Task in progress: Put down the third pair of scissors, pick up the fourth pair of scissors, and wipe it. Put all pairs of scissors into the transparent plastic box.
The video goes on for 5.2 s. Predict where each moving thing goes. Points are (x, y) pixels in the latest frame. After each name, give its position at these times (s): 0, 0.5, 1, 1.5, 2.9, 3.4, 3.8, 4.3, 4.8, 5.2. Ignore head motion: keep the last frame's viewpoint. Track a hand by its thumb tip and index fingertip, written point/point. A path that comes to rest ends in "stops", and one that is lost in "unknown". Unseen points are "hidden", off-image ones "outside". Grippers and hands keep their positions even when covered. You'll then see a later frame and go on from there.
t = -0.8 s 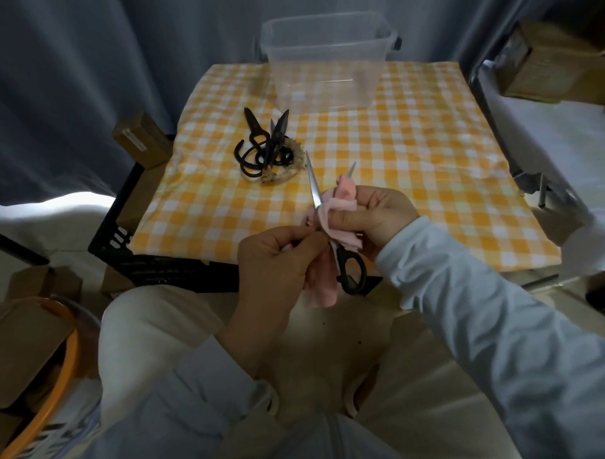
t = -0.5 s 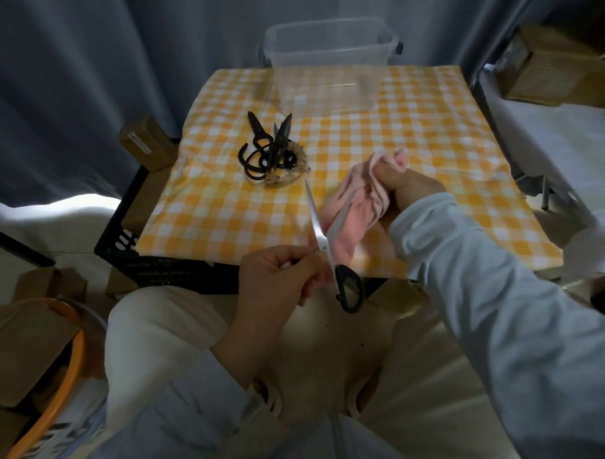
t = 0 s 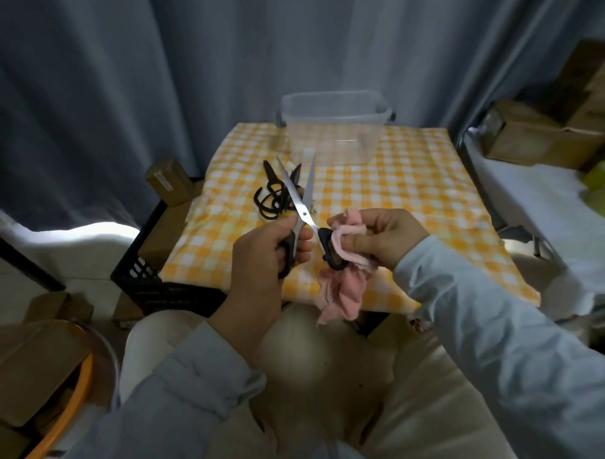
long silver scissors with black handles: (305, 218) (309, 167) (304, 109) (322, 100) (334, 143) stops
pink cloth: (346, 267) (332, 229) (384, 182) (365, 163) (342, 245) (359, 203) (426, 138) (398, 159) (381, 160) (375, 175)
large scissors with tan wrapped handle: (287, 192) (287, 192) (287, 192) (287, 192) (291, 178) (314, 76) (364, 65) (354, 66) (354, 45) (348, 104)
left hand: (294, 218)/(311, 229) (319, 167)/(329, 164) (326, 113)/(319, 108) (330, 102)/(325, 102) (312, 213)/(285, 196) (345, 70)/(339, 94) (336, 88)/(333, 84) (364, 56)/(347, 85) (332, 96)/(341, 86) (320, 126)/(329, 125)
right hand: (338, 243)/(332, 227) (333, 185)/(335, 169) (368, 122)/(366, 115) (368, 124)/(364, 126) (328, 192)/(321, 197) (332, 105)/(332, 111) (391, 55)/(395, 61) (380, 85)/(380, 87) (378, 131)/(373, 117) (379, 116)/(369, 112)

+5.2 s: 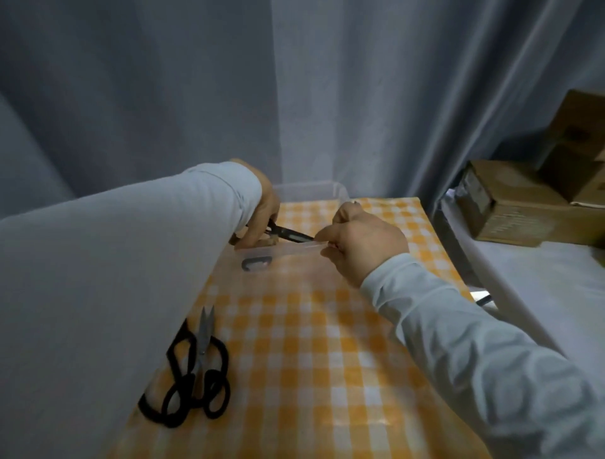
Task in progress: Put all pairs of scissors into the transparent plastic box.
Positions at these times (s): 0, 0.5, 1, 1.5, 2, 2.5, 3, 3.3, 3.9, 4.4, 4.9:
pink cloth: (340, 266) (333, 296) (343, 367) (347, 428) stops
large scissors with tan wrapped handle: (269, 230) (242, 261) (242, 261) (242, 261) (242, 261) (242, 261) (242, 261) (242, 261) (242, 261) hidden hidden
small silver scissors with black handles: (201, 362) (201, 362) (204, 353) (169, 323) (257, 205) (262, 259) (262, 259) (262, 259) hidden hidden hidden
black iron scissors with wide loops: (182, 352) (182, 352) (182, 352) (182, 352) (182, 352) (182, 352) (173, 359) (156, 368) (235, 208) (264, 236) (265, 244)
left hand: (236, 257)/(261, 231) (233, 199)/(232, 194) (243, 388)/(196, 379) (198, 333)/(172, 337) (252, 232)/(248, 220) (143, 222)/(168, 214) (204, 379)/(173, 381) (167, 392)/(130, 384) (210, 240)/(187, 211) (247, 241)/(253, 218) (264, 269)/(262, 248)
right hand: (322, 239)/(308, 228) (281, 271)/(279, 259) (237, 429)/(263, 411) (264, 279)/(256, 277) (306, 245)/(288, 238) (245, 294)/(225, 292) (226, 347)/(225, 350) (181, 366)/(203, 375) (289, 235)/(283, 229) (305, 244)/(295, 233) (295, 269)/(283, 235)

